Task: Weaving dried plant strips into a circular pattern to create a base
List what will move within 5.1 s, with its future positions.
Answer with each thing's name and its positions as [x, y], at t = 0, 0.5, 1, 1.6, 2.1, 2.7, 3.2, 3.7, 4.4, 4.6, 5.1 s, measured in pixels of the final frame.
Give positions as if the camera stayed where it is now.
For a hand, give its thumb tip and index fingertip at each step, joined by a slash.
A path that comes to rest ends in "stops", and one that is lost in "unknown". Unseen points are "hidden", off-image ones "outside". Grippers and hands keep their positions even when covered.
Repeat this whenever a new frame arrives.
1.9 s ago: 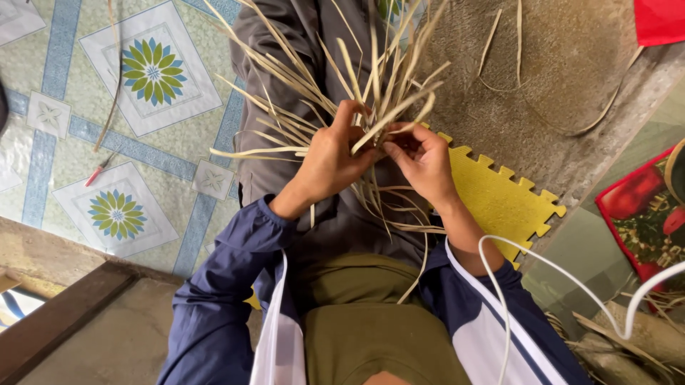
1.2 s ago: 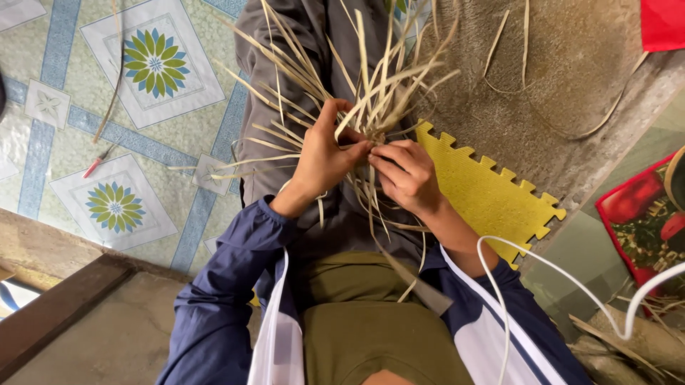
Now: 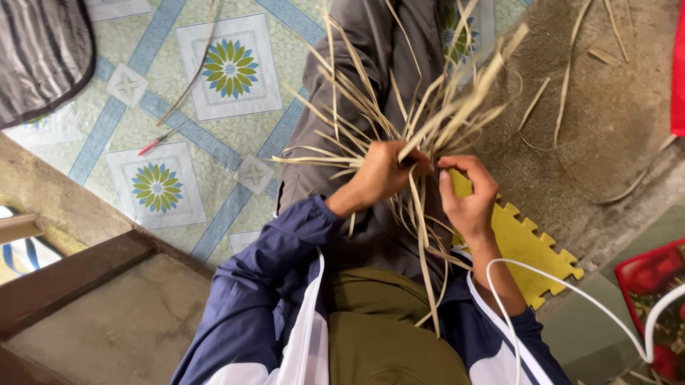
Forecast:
woven piece of dried plant strips: [412, 158] [436, 162] [424, 163] [423, 162] [422, 167] [415, 164] stops
left hand: [423, 169]/[426, 161] [439, 182]/[438, 174] [423, 170]/[422, 169] [416, 174]/[420, 165] [426, 180]/[425, 156] [420, 181]/[418, 163] [419, 177]/[419, 160] [411, 178]/[410, 153] [416, 176]/[420, 169] [413, 183]/[421, 176] [414, 186]/[419, 176]
right hand: [445, 169]/[442, 161] [450, 177]/[453, 169] [434, 169]/[438, 167] [416, 192]/[418, 177] [435, 168]/[433, 170] [422, 174]/[429, 163] [420, 182]/[425, 180] [428, 190]/[420, 182] [413, 186]/[412, 179] [410, 175]/[406, 172] [418, 169]/[422, 160]

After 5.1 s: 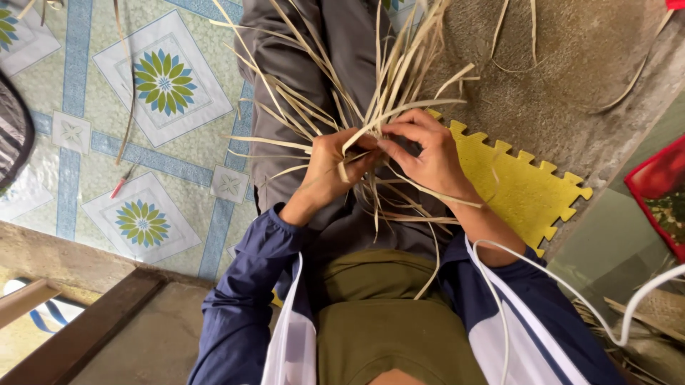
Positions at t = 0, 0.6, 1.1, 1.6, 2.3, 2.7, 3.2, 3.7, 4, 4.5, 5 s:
woven piece of dried plant strips: [371, 134] [371, 134] [369, 137] [326, 133] [317, 100] [348, 126] [351, 133] [352, 135] [349, 136] [340, 137] [333, 139]
left hand: [380, 159]/[382, 148] [381, 151]/[377, 149] [373, 147]/[370, 147] [328, 136]/[322, 137] [321, 100]/[311, 96] [355, 131]/[348, 132] [357, 142]/[348, 145] [362, 149]/[348, 147] [363, 154]/[352, 148] [348, 152]/[330, 143] [343, 153]/[322, 140]
right hand: [380, 141]/[381, 130] [384, 147]/[377, 133] [378, 149]/[377, 149] [334, 154]/[329, 152] [361, 105]/[366, 98] [349, 127]/[353, 124] [361, 153]/[354, 152] [362, 164]/[356, 161] [367, 139]/[364, 136] [355, 150]/[356, 143] [348, 166]/[343, 167]

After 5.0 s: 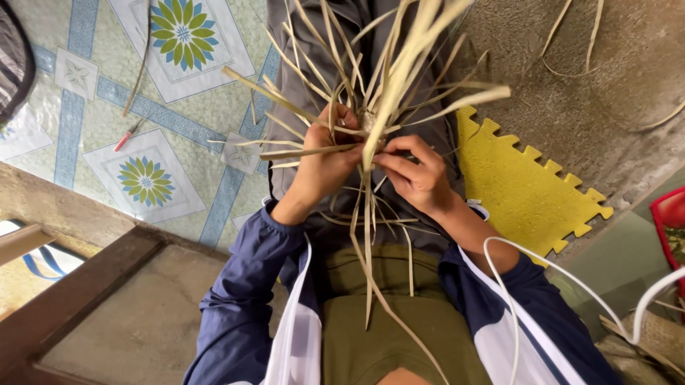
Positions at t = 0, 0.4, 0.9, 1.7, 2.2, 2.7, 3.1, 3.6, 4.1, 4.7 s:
left hand: [376, 143]/[356, 126] [374, 151]/[354, 132] [383, 148]/[379, 146] [380, 139]/[368, 147] [375, 140]/[370, 142] [375, 145]/[361, 128] [378, 144]/[360, 124] [372, 147]/[353, 129] [368, 150]/[348, 126] [371, 156]/[368, 140]
right hand: [379, 157]/[375, 159] [381, 149]/[376, 142] [385, 143]/[370, 125] [376, 130]/[377, 124] [385, 116]/[386, 122] [376, 135]/[387, 133] [376, 151]/[386, 140] [378, 152]/[389, 147] [363, 159]/[371, 156] [367, 163]/[374, 158]

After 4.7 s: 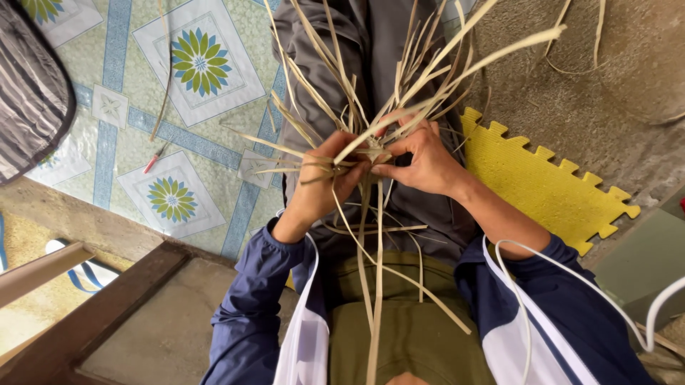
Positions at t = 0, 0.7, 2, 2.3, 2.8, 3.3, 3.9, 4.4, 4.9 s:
woven piece of dried plant strips: [369, 148] [365, 144] [335, 154] [343, 153] [352, 154] [353, 159] [353, 155] [346, 160] [349, 149]
left hand: [371, 166]/[367, 150] [364, 158]/[364, 158] [332, 155]/[330, 165] [339, 153]/[339, 160] [359, 172]/[359, 170] [351, 165]/[351, 166] [346, 159]/[348, 162] [353, 169]/[348, 173] [355, 166]/[351, 159]
right hand: [369, 172]/[376, 167] [367, 157]/[373, 152] [362, 164]/[355, 146] [349, 181]/[348, 164] [364, 162]/[360, 162] [369, 161]/[367, 153] [353, 188]/[347, 184] [354, 168]/[354, 156] [364, 153]/[367, 147]

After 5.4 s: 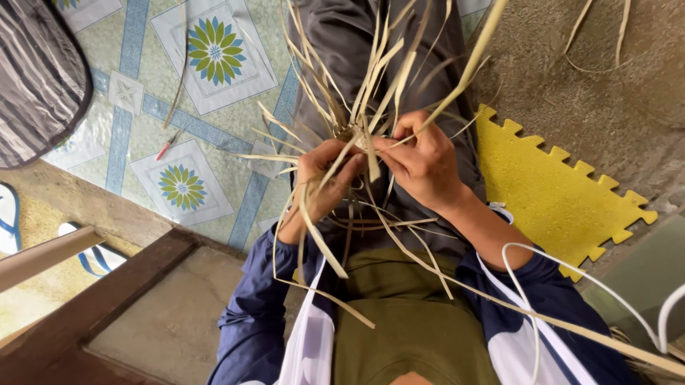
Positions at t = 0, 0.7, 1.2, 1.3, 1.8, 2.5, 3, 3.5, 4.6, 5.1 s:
woven piece of dried plant strips: [359, 140] [362, 147] [354, 149] [352, 147] [356, 165] [366, 162] [368, 163] [368, 164] [363, 168] [361, 169]
left hand: [365, 156]/[365, 155] [362, 154]/[361, 157] [341, 145]/[340, 148] [339, 145]/[338, 149] [349, 164]/[344, 168] [361, 175]/[358, 176] [362, 168]/[356, 175] [375, 182]/[371, 174] [352, 187]/[351, 182] [310, 219]/[306, 201]
right hand: [377, 142]/[371, 139] [339, 218]/[339, 211] [399, 144]/[402, 137] [537, 124]/[530, 105] [351, 192]/[350, 173] [367, 195]/[360, 165] [398, 169]/[398, 165] [376, 188]/[380, 168] [377, 183]/[381, 180] [366, 184]/[367, 173]

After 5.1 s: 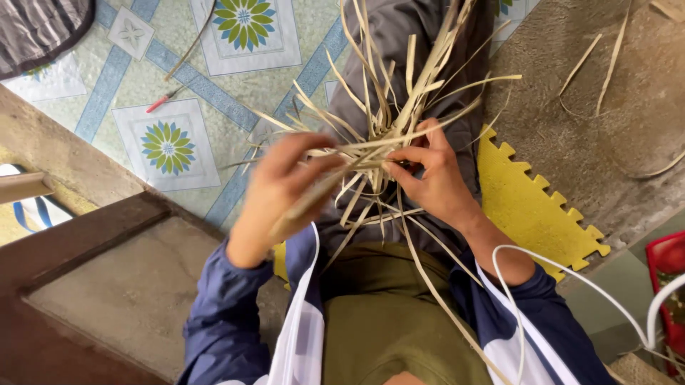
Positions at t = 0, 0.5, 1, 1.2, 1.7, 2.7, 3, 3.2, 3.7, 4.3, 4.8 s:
left hand: [344, 178]/[343, 159] outside/[306, 349] [385, 161]/[384, 167] [378, 159]/[381, 155] [392, 170]/[387, 170] [384, 174]/[381, 177] [386, 172]/[378, 176] [389, 174]/[378, 177] [387, 175]/[379, 184] [389, 169]/[390, 173] [392, 164]/[388, 162]
right hand: [386, 166]/[388, 156] [386, 162]/[389, 155] [386, 170]/[392, 160] [385, 170]/[391, 162] [406, 169]/[399, 158] [394, 164]/[392, 158] [398, 163]/[402, 156] [395, 166]/[403, 168] [384, 184]/[389, 183] [382, 188]/[382, 175] [407, 137]/[402, 145]

